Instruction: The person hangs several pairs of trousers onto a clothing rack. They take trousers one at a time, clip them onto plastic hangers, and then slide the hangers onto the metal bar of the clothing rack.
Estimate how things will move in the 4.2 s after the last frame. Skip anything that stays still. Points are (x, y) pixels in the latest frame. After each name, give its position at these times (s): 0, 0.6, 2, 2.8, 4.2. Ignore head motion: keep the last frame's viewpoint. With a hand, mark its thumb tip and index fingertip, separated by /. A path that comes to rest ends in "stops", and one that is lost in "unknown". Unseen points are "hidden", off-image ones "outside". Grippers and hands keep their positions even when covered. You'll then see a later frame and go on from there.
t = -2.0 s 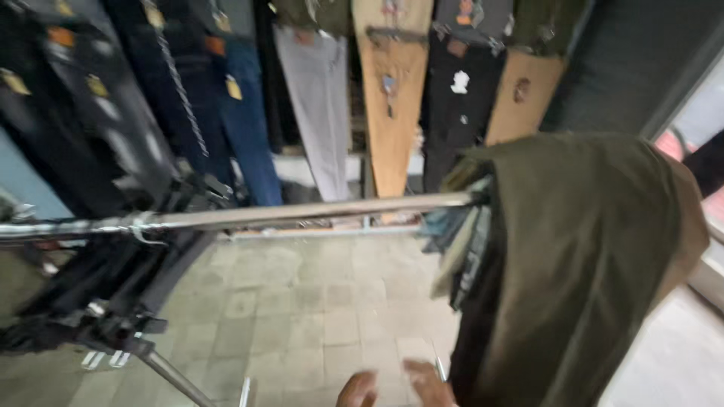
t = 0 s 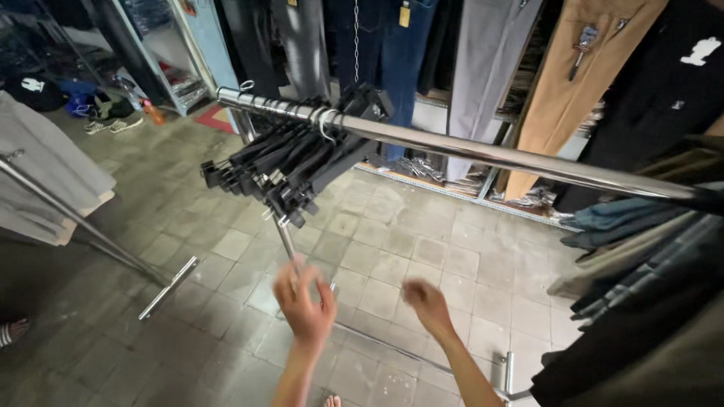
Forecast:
black plastic clip hanger: (345, 166) (384, 183) (415, 162) (410, 181) (410, 181)
black plastic clip hanger: hidden (344, 163) (397, 164) (388, 180) (388, 180)
black clip hanger with silver hook: (322, 162) (322, 162) (322, 162) (339, 171) (374, 177)
black plastic clip hanger: hidden hidden hidden (320, 164) (360, 160)
left hand: (321, 282)/(313, 271) (319, 230)/(319, 211) (390, 203)/(395, 185) (304, 197)/(302, 177) (552, 272)/(566, 257)
right hand: (408, 293)/(405, 293) (364, 177)/(364, 174) (400, 145)/(401, 121) (327, 135)/(337, 108) (654, 165)/(660, 156)

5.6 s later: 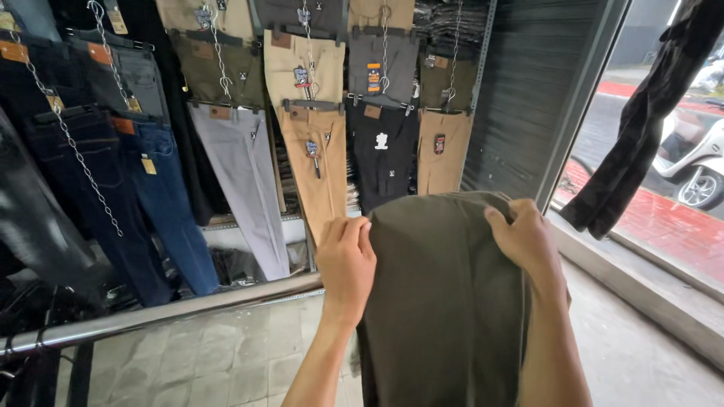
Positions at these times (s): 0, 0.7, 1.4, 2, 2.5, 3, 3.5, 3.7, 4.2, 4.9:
olive green trousers: (447, 294) (452, 297) (442, 310) (443, 310) (417, 336) outside outside outside outside outside
left hand: (364, 220)/(367, 225) (346, 264)/(357, 277) (381, 254)/(372, 224) (397, 241)/(365, 214) (331, 314)/(342, 285) outside/(194, 393) outside/(175, 397) outside/(106, 402) outside outside/(141, 377)
right hand: (487, 218)/(501, 211) (560, 267)/(564, 299) (502, 212)/(505, 206) (510, 216)/(516, 209) (497, 295)/(512, 257) (364, 398)/(385, 322) outside outside outside (324, 368)/(350, 331)

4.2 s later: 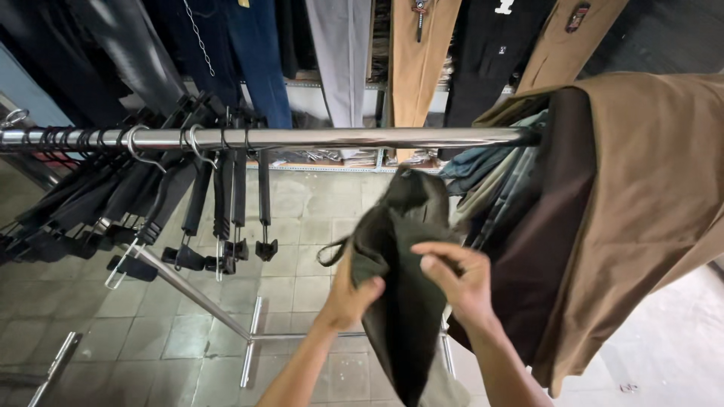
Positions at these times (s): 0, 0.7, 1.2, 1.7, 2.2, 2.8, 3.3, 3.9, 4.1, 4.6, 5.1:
olive green trousers: (405, 288) (413, 258) (387, 267) (402, 289) (372, 271) (412, 270) (414, 265) (397, 243) (397, 250) (406, 254) (401, 260)
left hand: (380, 274)/(370, 234) (333, 221)/(328, 190) (338, 220)/(340, 186) (396, 234)/(378, 178) (435, 237)/(398, 180) (355, 177)/(338, 160) (330, 183)/(335, 178) (359, 218)/(324, 206) (396, 246)/(367, 234) (366, 228)/(358, 222) (391, 248)/(379, 224)
right hand: (431, 256)/(419, 247) (496, 218)/(539, 189) (446, 217)/(456, 209) (412, 210)/(418, 209) (441, 224)/(420, 236) (490, 184)/(471, 206) (502, 178)/(501, 208) (467, 180)/(464, 200) (461, 178)/(455, 198) (471, 175)/(466, 194) (486, 173)/(479, 194)

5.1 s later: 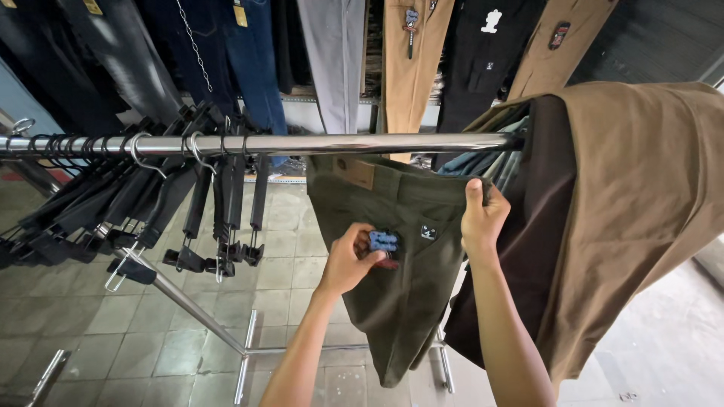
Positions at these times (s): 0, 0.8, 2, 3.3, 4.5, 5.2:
olive green trousers: (396, 266) (398, 263) (394, 267) (413, 271) (388, 238) (362, 273)
left hand: (385, 255)/(374, 231) (362, 219)/(351, 215) (359, 243)/(367, 230) (380, 258)/(383, 247) (313, 173)/(313, 171) (301, 237)/(305, 238)
right hand: (476, 181)/(469, 202) (477, 187)/(468, 206) (492, 184)/(478, 203) (498, 188)/(482, 206) (486, 180)/(488, 196) (433, 183)/(437, 186)

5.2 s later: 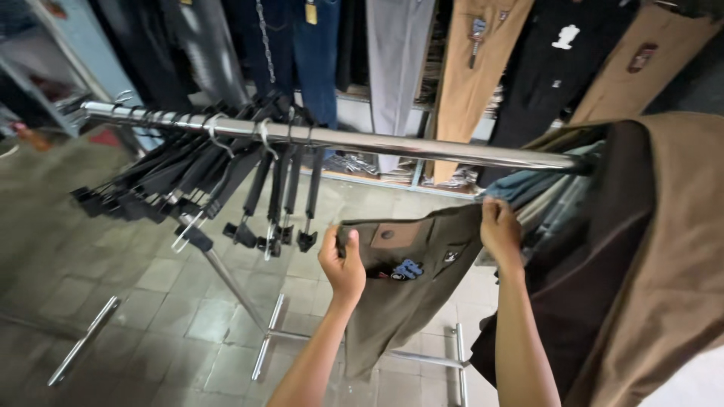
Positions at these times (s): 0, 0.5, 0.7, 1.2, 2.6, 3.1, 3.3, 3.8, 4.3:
olive green trousers: (402, 277) (355, 305) (352, 310) (355, 316) (391, 320) (412, 318) (410, 320) (409, 323) (402, 318)
black plastic clip hanger: (313, 184) (313, 184) (319, 188) (342, 188) (442, 236) (461, 246) (448, 249) (445, 250) (449, 263)
left hand: (350, 232)/(353, 233) (351, 257)/(350, 256) (338, 263)/(338, 262) (320, 266)/(320, 265) (383, 254)/(379, 246) (384, 250)/(387, 242) (375, 250)/(393, 238) (379, 245)/(368, 223) (370, 232)/(376, 233)
right hand: (487, 198)/(490, 201) (330, 202)/(328, 198) (315, 193)/(318, 190) (340, 189)/(337, 186) (426, 236)/(432, 218) (384, 258)/(386, 220) (397, 244)/(396, 214) (406, 223)/(406, 208) (397, 227)/(398, 214)

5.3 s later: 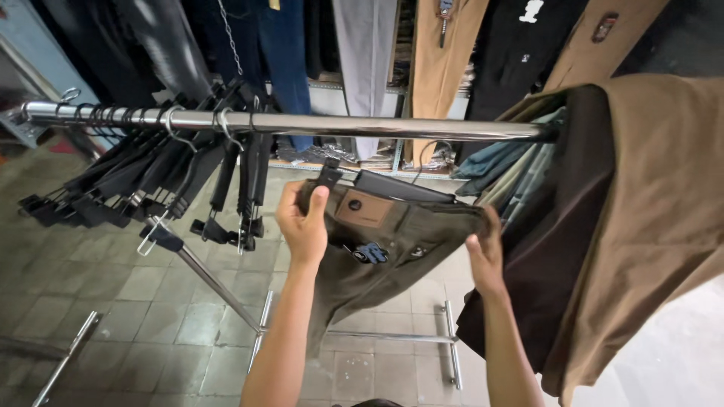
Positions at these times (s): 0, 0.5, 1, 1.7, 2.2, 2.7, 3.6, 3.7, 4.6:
olive green trousers: (379, 254) (369, 251) (381, 252) (399, 275) (393, 278) (391, 277) (399, 277) stops
black plastic clip hanger: (402, 188) (391, 182) (392, 180) (354, 211) (355, 205) (352, 199) (362, 212) stops
left hand: (322, 188)/(317, 192) (301, 193)/(300, 201) (300, 193)/(298, 195) (425, 213)/(423, 189) (422, 210)/(421, 188) (423, 184)/(422, 173) (444, 192)/(435, 194) stops
right hand: (465, 234)/(485, 205) (454, 206)/(451, 200) (462, 190)/(461, 197) (426, 208)/(439, 208) (438, 216)/(443, 212) (439, 208)/(440, 201) (455, 205)/(456, 201) (455, 206)/(456, 201) (451, 213)/(453, 200)

